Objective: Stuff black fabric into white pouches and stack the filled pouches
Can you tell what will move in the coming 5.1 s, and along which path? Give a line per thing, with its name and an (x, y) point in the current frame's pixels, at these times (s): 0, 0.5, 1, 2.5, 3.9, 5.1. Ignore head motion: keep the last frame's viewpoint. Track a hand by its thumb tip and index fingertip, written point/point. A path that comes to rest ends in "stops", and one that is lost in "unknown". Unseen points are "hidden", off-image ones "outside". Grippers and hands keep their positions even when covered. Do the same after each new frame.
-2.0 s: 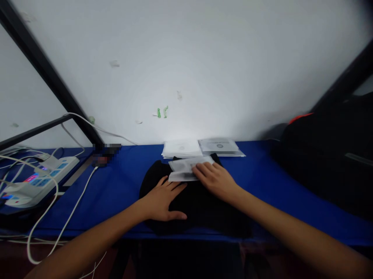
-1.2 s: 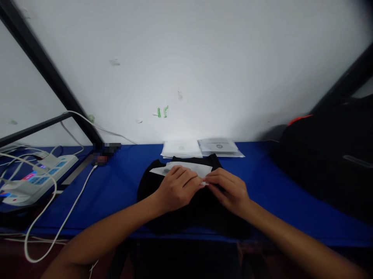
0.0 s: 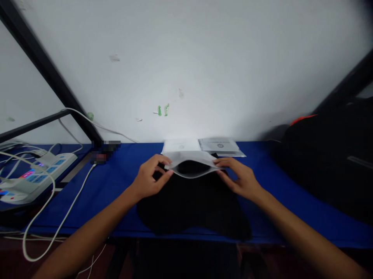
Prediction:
translucent white pouch: (191, 162) (192, 167) (188, 159) (183, 146) stops
black fabric piece: (192, 167) (189, 180) (186, 177) (189, 178) (184, 189) (193, 192)
left hand: (171, 170)/(169, 165) (178, 176)/(177, 172) (179, 169)/(180, 171) (190, 196)/(195, 164) (151, 176)/(155, 170) (171, 182)/(173, 177)
right hand: (219, 171)/(216, 167) (196, 195)/(180, 191) (192, 181)/(182, 167) (210, 180)/(194, 176) (226, 186)/(214, 180) (220, 170)/(216, 171)

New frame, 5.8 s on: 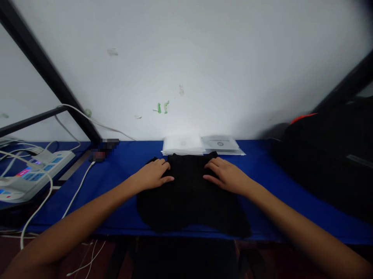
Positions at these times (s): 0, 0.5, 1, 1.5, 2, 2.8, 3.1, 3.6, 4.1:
translucent white pouch: (221, 145) (221, 145) (221, 145) (222, 142) (192, 158) (176, 169) (191, 172) (191, 163) (192, 166)
left hand: (173, 178)/(169, 171) (161, 218)/(163, 213) (165, 200)/(164, 178) (179, 218)/(182, 182) (179, 183)/(181, 170) (193, 188)/(194, 191) (180, 173)/(176, 178) (160, 159)/(158, 162) (166, 168)/(165, 167)
right hand: (206, 175)/(206, 170) (221, 212)/(231, 214) (219, 177)/(221, 181) (229, 146)/(225, 145) (198, 166)/(189, 160) (202, 185)/(193, 187) (212, 182)/(201, 182) (226, 167)/(220, 168) (220, 171)/(214, 168)

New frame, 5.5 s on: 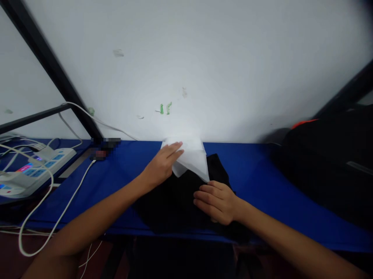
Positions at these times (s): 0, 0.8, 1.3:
translucent white pouch: (190, 159) (185, 145) (185, 145)
left hand: (168, 160)/(185, 152) (200, 197)/(208, 164) (173, 199)/(179, 171)
right hand: (207, 209)/(194, 206) (211, 185)/(196, 176) (230, 184)/(214, 179)

